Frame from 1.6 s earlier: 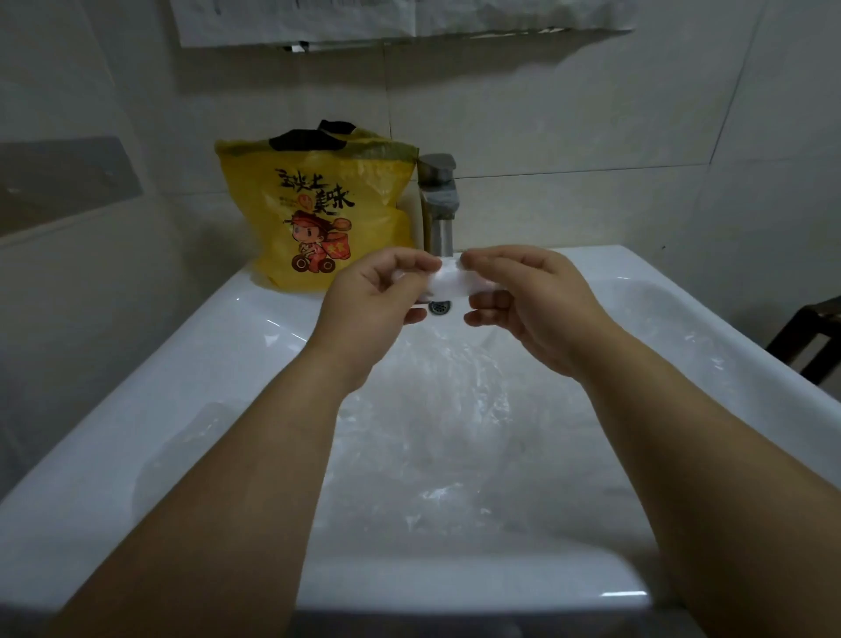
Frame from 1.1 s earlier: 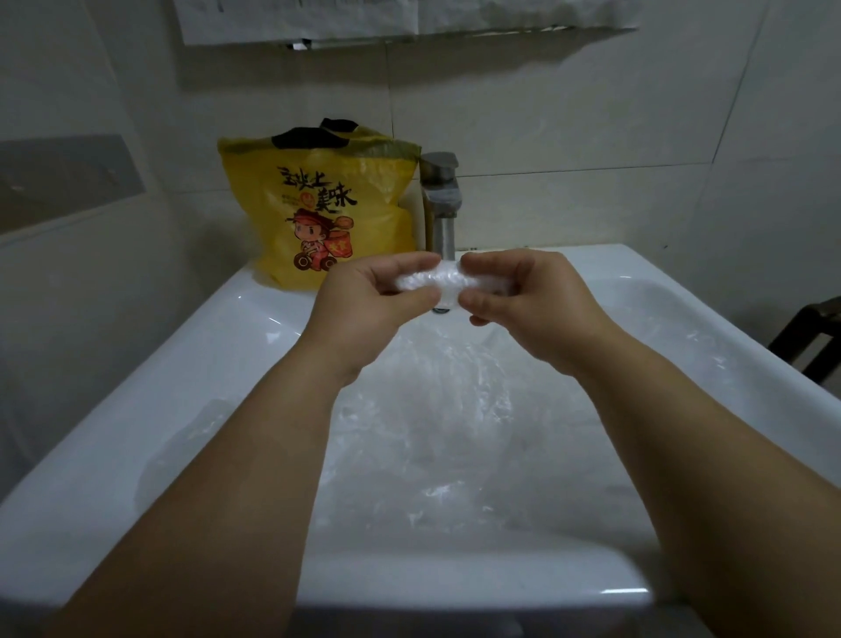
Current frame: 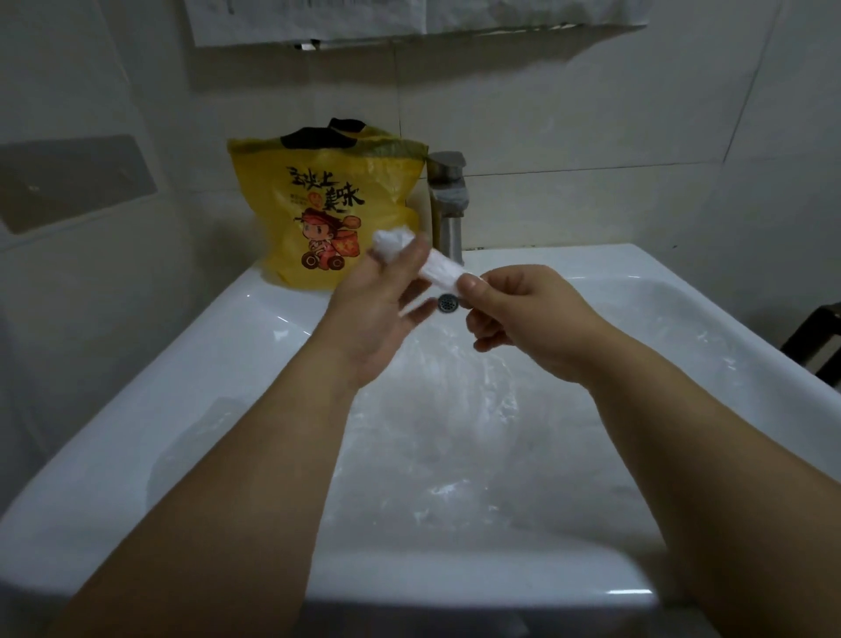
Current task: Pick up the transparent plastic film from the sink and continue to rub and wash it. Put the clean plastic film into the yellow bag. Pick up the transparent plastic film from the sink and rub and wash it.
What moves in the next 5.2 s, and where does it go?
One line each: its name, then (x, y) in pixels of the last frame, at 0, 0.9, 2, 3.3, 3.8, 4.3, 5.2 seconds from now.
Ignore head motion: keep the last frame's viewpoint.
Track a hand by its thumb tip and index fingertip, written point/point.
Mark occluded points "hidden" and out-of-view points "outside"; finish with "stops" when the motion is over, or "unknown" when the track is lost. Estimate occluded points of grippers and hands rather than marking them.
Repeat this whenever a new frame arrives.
transparent plastic film: (426, 260) (414, 236) hidden hidden hidden hidden hidden
transparent plastic film: hidden hidden hidden (446, 277) (426, 271) (440, 280) (426, 272)
left hand: (430, 240)/(434, 241) (376, 228)/(384, 212) (339, 75)/(335, 60) (416, 277)/(412, 286) (389, 259)/(404, 261) (411, 259)/(415, 265) (388, 253)/(429, 259)
right hand: (457, 276)/(452, 304) (454, 214)/(449, 242) (401, 126)/(401, 155) (487, 268)/(482, 276) (445, 250)/(453, 299) (478, 276)/(484, 279) (426, 284)/(420, 292)

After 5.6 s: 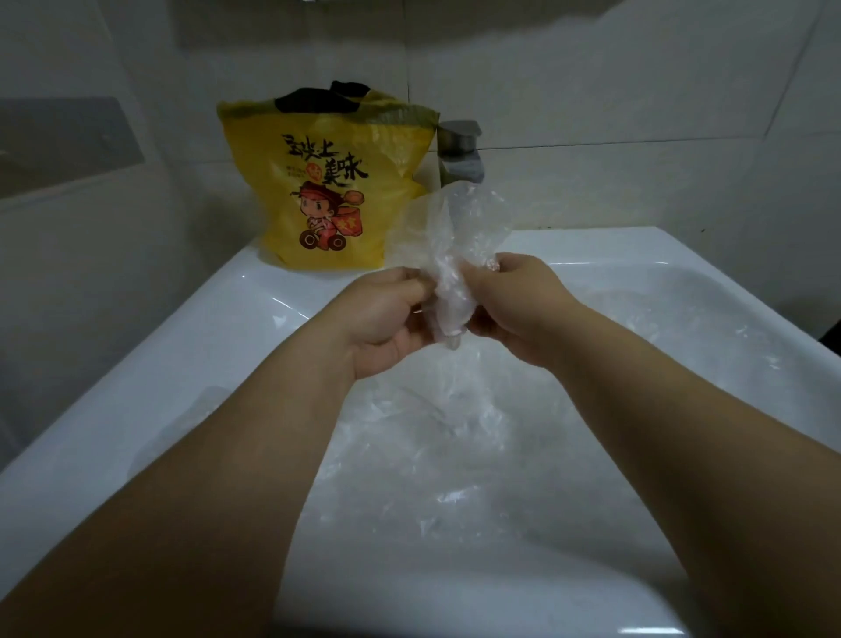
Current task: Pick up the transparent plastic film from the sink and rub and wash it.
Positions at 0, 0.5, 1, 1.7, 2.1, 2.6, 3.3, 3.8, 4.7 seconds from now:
transparent plastic film: (451, 257) (442, 254) (420, 253) (450, 291) (478, 339) (455, 356) (573, 243) (561, 200) (492, 211)
left hand: (441, 289)/(456, 282) (386, 234)/(395, 214) (342, 221)/(372, 205) (374, 249)/(403, 245) (332, 268)/(352, 280) (404, 213)/(459, 242) unknown
right hand: (445, 259)/(447, 282) (492, 252)/(484, 254) (503, 208)/(455, 220) (544, 217)/(494, 232) (546, 162)/(515, 234) outside/(545, 217) unknown

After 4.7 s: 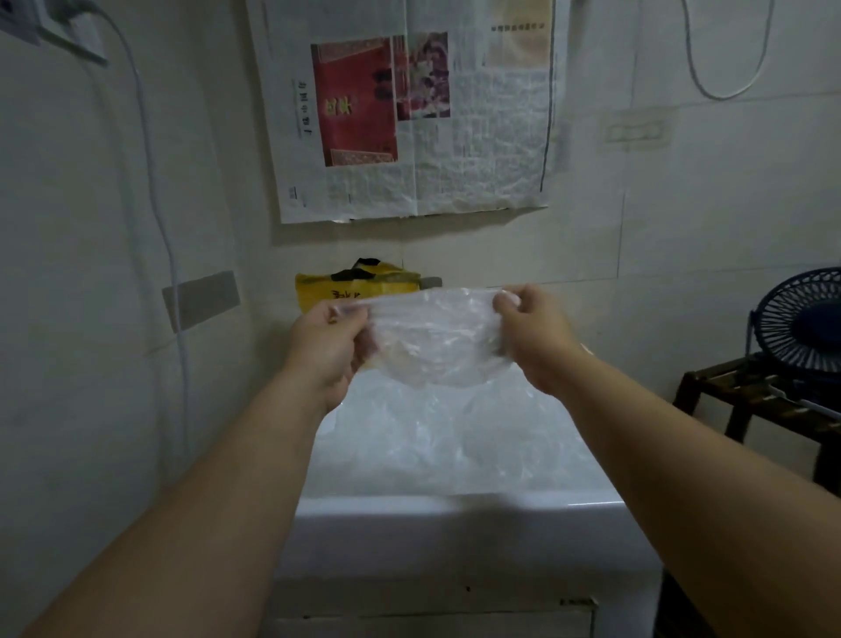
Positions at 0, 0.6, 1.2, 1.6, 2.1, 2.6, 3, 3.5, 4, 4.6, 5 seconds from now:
transparent plastic film: (431, 333) (430, 339) (425, 350) (424, 357) (437, 351) (421, 358) (419, 354) (443, 353) (458, 344) (430, 349) (424, 359)
left hand: (362, 311)/(366, 310) (421, 328)/(423, 331) (410, 351)/(410, 351) (415, 357)/(419, 356) (435, 371)/(436, 356) (413, 345)/(426, 349) (417, 353)/(415, 345) (439, 375)/(444, 363) (427, 374)/(424, 372) (423, 351)/(425, 350) (409, 338)/(405, 337)
right hand: (497, 292)/(490, 297) (466, 326)/(477, 312) (486, 326)/(487, 335) (448, 353)/(447, 342) (445, 353)/(447, 350) (413, 391)/(421, 392) (447, 346)/(454, 327) (450, 352)/(447, 357) (472, 343)/(470, 346) (435, 343)/(432, 353) (440, 374)/(441, 364)

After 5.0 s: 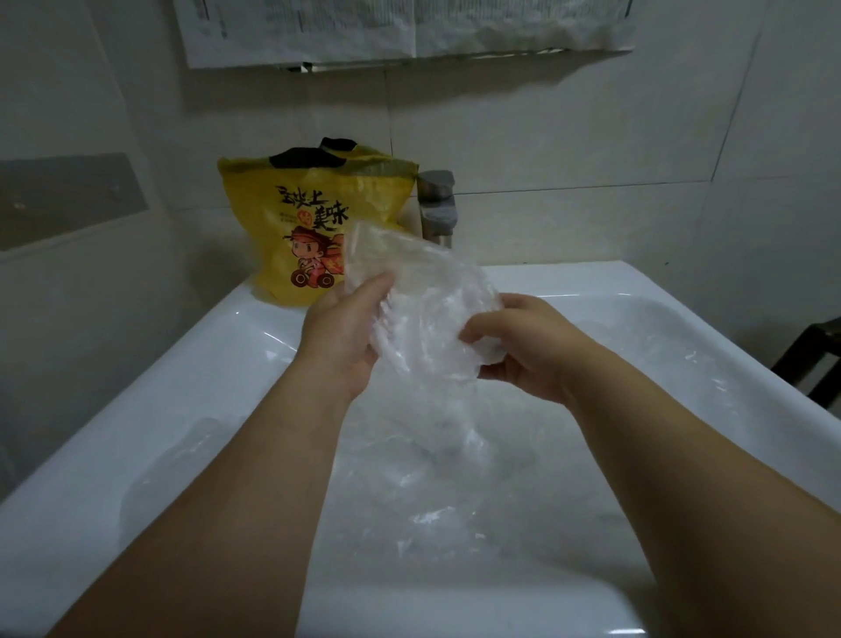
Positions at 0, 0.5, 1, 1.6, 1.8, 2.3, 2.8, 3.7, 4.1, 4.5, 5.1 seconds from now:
transparent plastic film: (423, 303) (448, 280) (488, 290) (495, 281) (481, 256) (484, 316) (442, 350) (399, 322) (438, 303) (456, 311) (440, 309)
left hand: (399, 268)/(393, 266) (383, 274)/(385, 274) (433, 334)/(428, 322) (468, 349)/(466, 344) (454, 341)/(466, 330) (453, 399)/(450, 397) (440, 321)/(445, 320) (419, 329)/(425, 322) (435, 338)/(455, 300) (442, 324)/(456, 313) (414, 289)/(430, 289)
right hand: (448, 328)/(450, 310) (502, 271)/(495, 258) (538, 232)/(513, 250) (492, 257)/(488, 254) (443, 285)/(408, 309) (507, 237)/(478, 252) (441, 296)/(445, 295) (399, 350)/(396, 339) (451, 280)/(442, 305) (461, 296)/(467, 289) (445, 317)/(434, 308)

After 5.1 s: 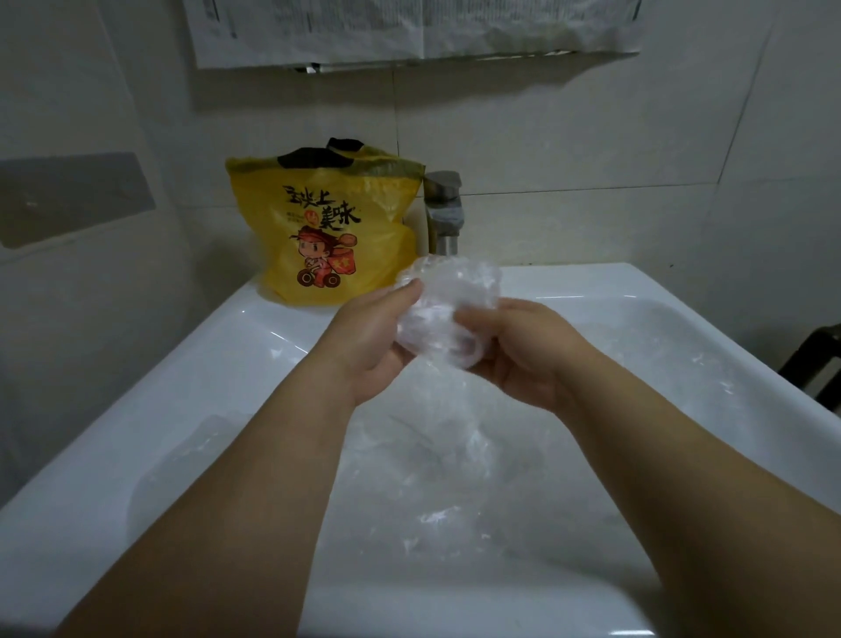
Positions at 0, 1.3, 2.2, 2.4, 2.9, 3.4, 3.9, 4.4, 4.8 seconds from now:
transparent plastic film: (447, 309) (460, 323) (456, 318) (453, 321) (448, 311) (425, 282) (401, 292) (426, 300) (435, 294)
left hand: (421, 289)/(436, 290) (411, 321)/(434, 313) (436, 343)/(445, 297) (428, 336)/(440, 294) (425, 308)/(432, 304) (385, 255)/(389, 250) (413, 263)/(461, 287) (412, 276)/(415, 286) (417, 266)/(422, 274)
right hand: (452, 317)/(441, 308) (484, 287)/(465, 300) (471, 347)/(465, 288) (468, 349)/(463, 285) (469, 306)/(470, 313) (460, 296)/(451, 318) (435, 305)/(424, 326) (462, 306)/(455, 320) (457, 305)/(453, 308)

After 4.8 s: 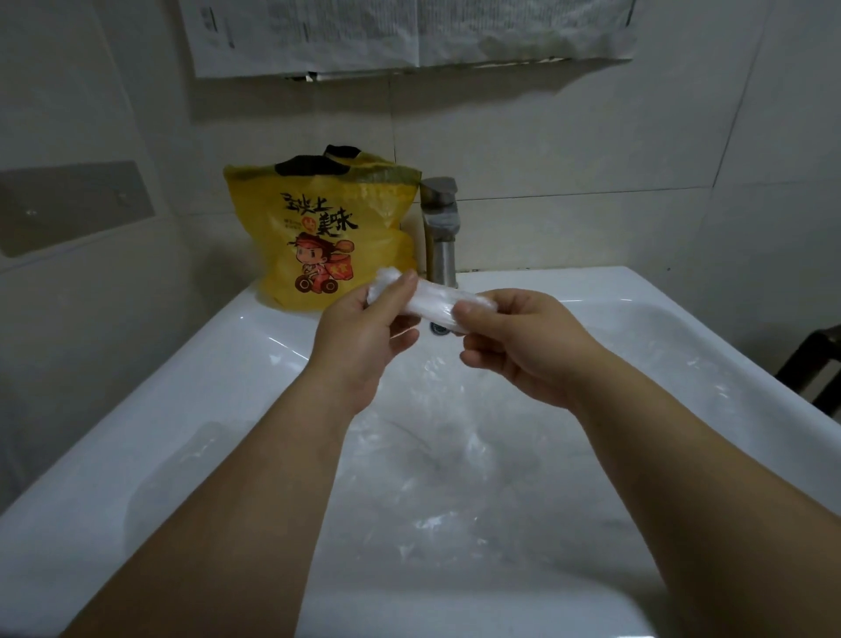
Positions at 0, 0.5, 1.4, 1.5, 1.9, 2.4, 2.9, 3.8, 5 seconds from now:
transparent plastic film: (431, 300) (446, 327) (442, 319) (441, 318) (443, 304) (443, 306) (439, 309) (446, 303) (397, 299)
left hand: (413, 272)/(417, 280) (419, 333)/(427, 323) (438, 303)/(433, 316) (428, 319)/(431, 321) (416, 307)/(424, 290) (426, 300)/(430, 299) (430, 293)/(439, 300) (425, 310)/(441, 294) (477, 290)/(482, 326)
right hand: (453, 311)/(448, 314) (469, 320)/(461, 322) (461, 317)/(457, 318) (460, 316)/(456, 317) (476, 311)/(489, 297) (474, 308)/(475, 299) (468, 313)/(458, 309) (489, 315)/(480, 295) (435, 323)/(426, 344)

